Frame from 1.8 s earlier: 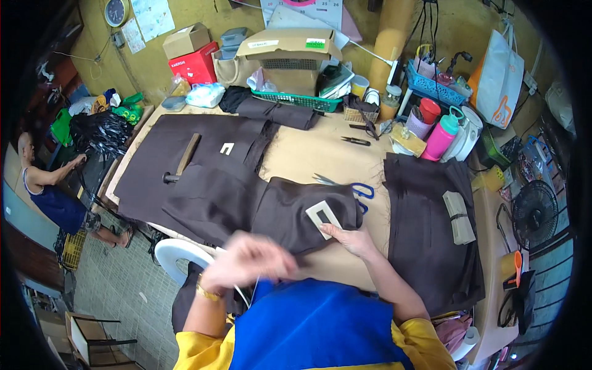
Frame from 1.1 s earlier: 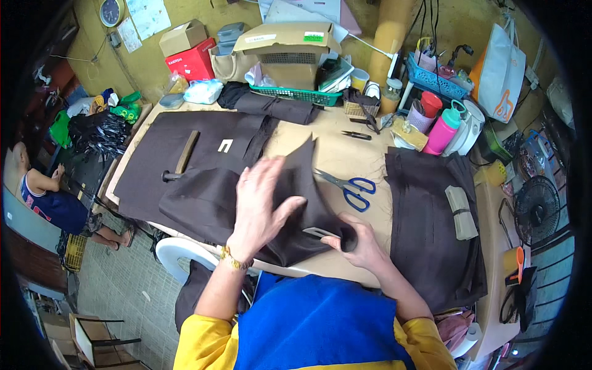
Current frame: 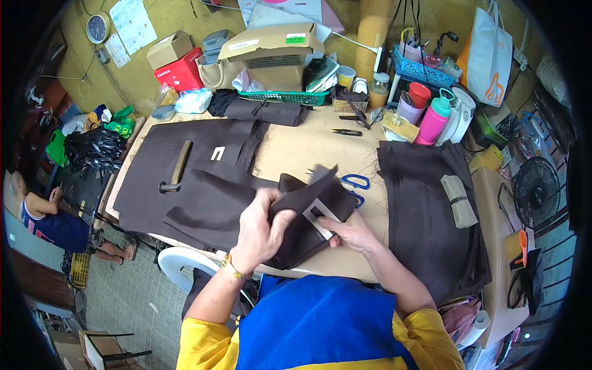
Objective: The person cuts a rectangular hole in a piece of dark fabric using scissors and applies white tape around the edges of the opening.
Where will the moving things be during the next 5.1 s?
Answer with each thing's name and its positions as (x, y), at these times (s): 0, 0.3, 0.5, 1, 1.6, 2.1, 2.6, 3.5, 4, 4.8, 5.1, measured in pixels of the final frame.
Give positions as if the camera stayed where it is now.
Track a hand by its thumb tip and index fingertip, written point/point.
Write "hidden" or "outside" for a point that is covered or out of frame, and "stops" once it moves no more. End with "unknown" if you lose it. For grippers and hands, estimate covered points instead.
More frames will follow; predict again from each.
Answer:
blue-handled scissors: (348, 183) (348, 183) (348, 183) (343, 188) (359, 174) (324, 250) (324, 250) (310, 245) (305, 241) stops
dark fabric piece with cream-edged slot: (278, 217) (276, 222) (276, 220) (250, 203) (253, 201) (251, 197) (250, 196) (246, 206) stops
left hand: (294, 215)/(280, 199) (279, 212)/(275, 209) (278, 202)/(276, 198) (268, 211)/(265, 191) (286, 219)/(285, 203) (269, 208)/(269, 191) (263, 205)/(263, 193) (267, 214)/(259, 191) (271, 218)/(258, 188) stops
right hand: (317, 219)/(317, 209) (328, 220)/(331, 190) (338, 201)/(328, 172) (351, 204)/(359, 189) (343, 215)/(346, 188) (328, 284)/(327, 272) (326, 276)/(326, 271) (313, 268)/(315, 265) (303, 263)/(310, 264) stops

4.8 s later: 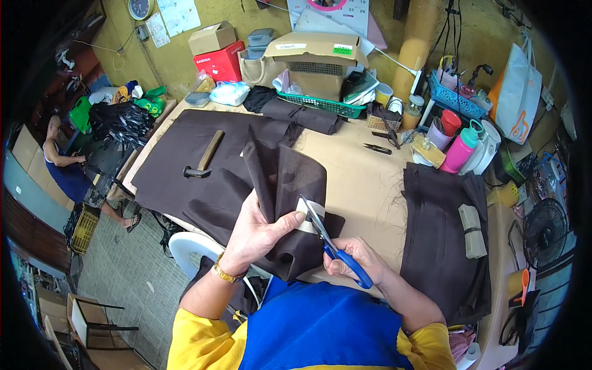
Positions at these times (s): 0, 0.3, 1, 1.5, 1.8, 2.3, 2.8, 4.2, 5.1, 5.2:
blue-handled scissors: (330, 243) (331, 244) (380, 245) (385, 176) (376, 186) (388, 223) (353, 262) (347, 254) (275, 286) (287, 272)
dark fabric piece with cream-edged slot: (276, 199) (276, 199) (282, 206) (299, 210) (291, 206) (287, 210) (294, 203) (297, 207) (301, 205) (309, 200)
left hand: (304, 217)/(294, 186) (305, 216)/(295, 185) (298, 223)/(287, 179) (308, 242)/(305, 213) (322, 239)/(323, 215) (306, 216)/(304, 200) (320, 218)/(317, 197) (319, 223)/(319, 204) (278, 176)/(322, 194) (308, 172)/(319, 172)
right hand: (324, 266)/(330, 268) (324, 264)/(330, 270) (373, 277)/(372, 253) (353, 200)/(368, 192) (341, 203)/(356, 200) (367, 250)/(371, 235) (349, 285)/(354, 284) (341, 278)/(345, 273) (306, 276)/(305, 268) (318, 269)/(315, 256)

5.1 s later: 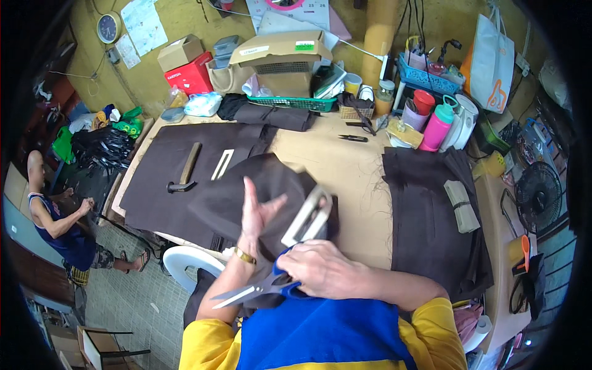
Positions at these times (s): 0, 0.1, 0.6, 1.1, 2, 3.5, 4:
blue-handled scissors: (264, 287) (273, 271) (343, 204) (341, 231) (325, 252) (321, 245) (369, 218)
dark fabric piece with cream-edged slot: (278, 203) (283, 198) (287, 208) (285, 208) (285, 202) (288, 210) (215, 101)
left hand: (252, 180)/(298, 190) (277, 170)/(290, 169) (282, 222)/(294, 214) (291, 218)/(293, 204) (287, 212)/(291, 203) (292, 217)/(295, 213) (210, 120)/(212, 107)
right hand: (293, 273)/(290, 265) (304, 264)/(298, 251) (316, 232)/(332, 217) (329, 258)/(329, 253) (328, 271)/(325, 279) (324, 265)/(320, 269) (363, 263)/(348, 242)

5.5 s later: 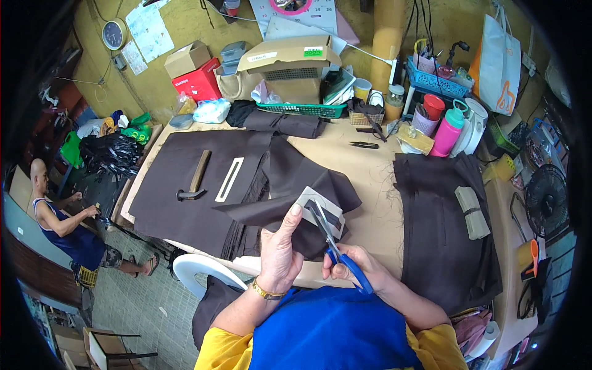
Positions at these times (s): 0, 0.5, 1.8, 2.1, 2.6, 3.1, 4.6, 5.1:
blue-handled scissors: (333, 247) (331, 244) (341, 252) (371, 196) (380, 205) stops
dark fabric piece with cream-edged slot: (294, 194) (296, 194) (294, 199) (294, 205) (298, 208) (296, 210) (310, 213) (303, 209)
left hand: (296, 208)/(296, 197) (300, 213)/(299, 201) (267, 199)/(268, 190) (282, 210)/(286, 206) (311, 227)/(310, 213) (314, 241)/(309, 219) (320, 271)/(315, 251) (315, 242)/(312, 220)
right hand: (331, 271)/(325, 267) (326, 266)/(322, 266) (347, 272)/(341, 270) (372, 213)/(385, 205) (330, 236)/(328, 220) (328, 239)/(327, 225) (334, 165)/(343, 153) (326, 240)/(328, 215)

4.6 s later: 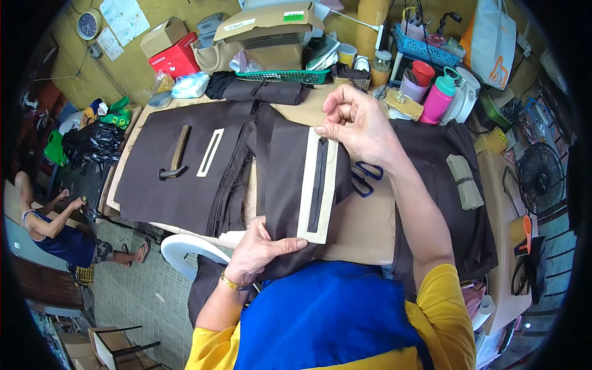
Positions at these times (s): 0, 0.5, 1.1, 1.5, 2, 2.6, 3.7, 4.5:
blue-handled scissors: (361, 174) (361, 174) (361, 174) (361, 174) (361, 174) (361, 174) (349, 137) (346, 135)
dark fabric piece with cream-edged slot: (294, 180) (287, 176) (286, 177) (286, 177) (286, 177) (289, 179) (298, 183) (200, 198)
left hand: (308, 243)/(302, 222) (302, 211)/(297, 188) (295, 200)/(296, 189) (296, 201)/(294, 185) (295, 199)/(295, 188) (296, 196)/(299, 192) (292, 253)/(293, 225) (103, 172)/(98, 144)
right hand: (319, 127)/(327, 114) (313, 209)/(314, 181) (314, 209)/(314, 198) (310, 209)/(319, 186) (313, 206)/(313, 195) (311, 207)/(311, 204) (355, 143)/(355, 135) (160, 211)/(139, 163)

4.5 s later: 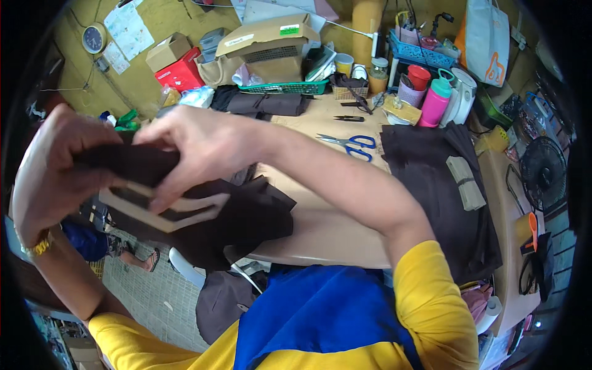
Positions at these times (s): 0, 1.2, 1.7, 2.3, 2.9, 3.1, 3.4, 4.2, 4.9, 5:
dark fabric piece with cream-edged slot: (204, 208) (276, 176) (277, 180) (282, 194) stops
left hand: (115, 185)/(111, 161) (337, 165)/(345, 143) (282, 218)/(276, 195) (319, 256)/(322, 225) (318, 256)/(321, 227) (321, 243)/(321, 219) (327, 225)/(325, 213) (326, 225)/(326, 220) (323, 229)/(333, 218) (323, 230)/(333, 217)
right hand: (166, 218)/(147, 177) (312, 263)/(312, 258) (336, 247)/(335, 218) (350, 233)/(348, 215) (340, 213)/(343, 209) (340, 212)/(343, 210) (340, 211)/(344, 210) (339, 214)/(338, 212) (346, 214)/(344, 213) (345, 213)/(343, 210)

